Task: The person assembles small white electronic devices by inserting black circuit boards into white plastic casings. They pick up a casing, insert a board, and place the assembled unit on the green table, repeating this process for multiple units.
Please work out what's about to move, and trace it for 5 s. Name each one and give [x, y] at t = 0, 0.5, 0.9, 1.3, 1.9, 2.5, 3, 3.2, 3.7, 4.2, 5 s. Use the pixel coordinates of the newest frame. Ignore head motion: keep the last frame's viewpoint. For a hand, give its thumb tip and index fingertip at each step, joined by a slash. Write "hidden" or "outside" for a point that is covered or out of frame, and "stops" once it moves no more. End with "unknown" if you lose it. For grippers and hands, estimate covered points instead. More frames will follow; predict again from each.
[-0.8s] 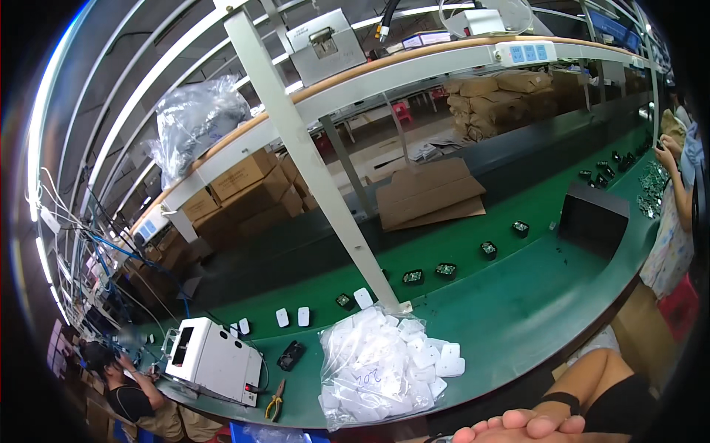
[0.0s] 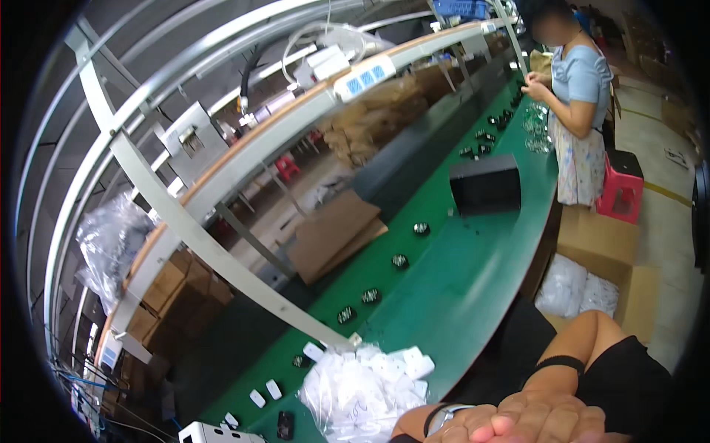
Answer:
white plastic casing cover: [420, 368] [420, 368] [420, 368] [420, 368] [420, 368] [432, 371] [432, 360] [435, 359] [439, 356] [437, 354] [429, 338]
bunch of tiny black parts: hidden hidden hidden hidden hidden hidden [486, 211] [484, 218] [481, 220] [473, 254] [473, 254]
left hand: [488, 404]/[484, 376] [530, 335]/[513, 320] [476, 395]/[456, 392] [471, 390]/[451, 394] [482, 398]/[476, 397] [441, 373]/[425, 363] [445, 361]/[426, 348] [447, 359]/[429, 344] [452, 358]/[436, 343] [456, 356]/[430, 342] [444, 347]/[412, 328]
right hand: outside [626, 299]/[631, 276] [544, 324]/[542, 320] [497, 338]/[490, 329] [549, 350]/[537, 327] [494, 241]/[495, 240] [480, 218]/[484, 201] [474, 232]/[476, 216] [473, 234]/[474, 215] [506, 239]/[505, 238] [500, 231]/[502, 230]

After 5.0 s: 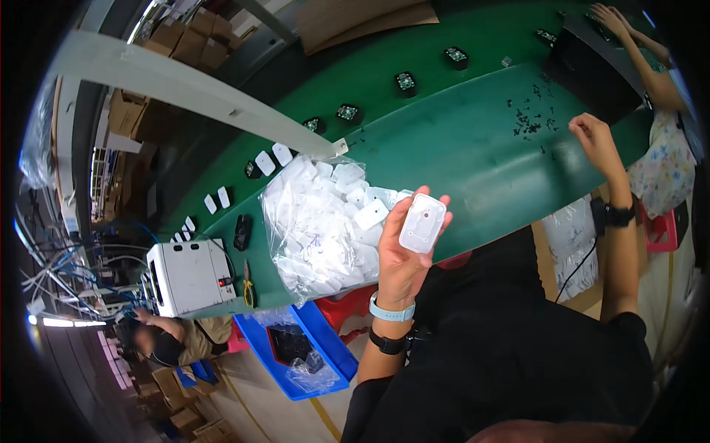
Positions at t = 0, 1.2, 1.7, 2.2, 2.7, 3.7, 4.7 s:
white plastic casing cover: [422, 223] [424, 266] [412, 249] [451, 203] [467, 189] [453, 239] [240, 196]
black housing with circuit board: [253, 169] [253, 169] [253, 169] [230, 183] [221, 194] [437, 247] [239, 200]
left hand: [434, 257]/[407, 193] [422, 278]/[423, 254] [399, 258]/[405, 239] [240, 178]/[232, 181] [211, 194]/[214, 193] [461, 268]/[444, 220] [233, 197]/[230, 190]
right hand: [572, 127]/[574, 128] [435, 281]/[434, 260] [417, 276]/[393, 238] [459, 210]/[437, 173] [480, 189]/[446, 159] [474, 271]/[469, 235] [529, 240]/[527, 236]

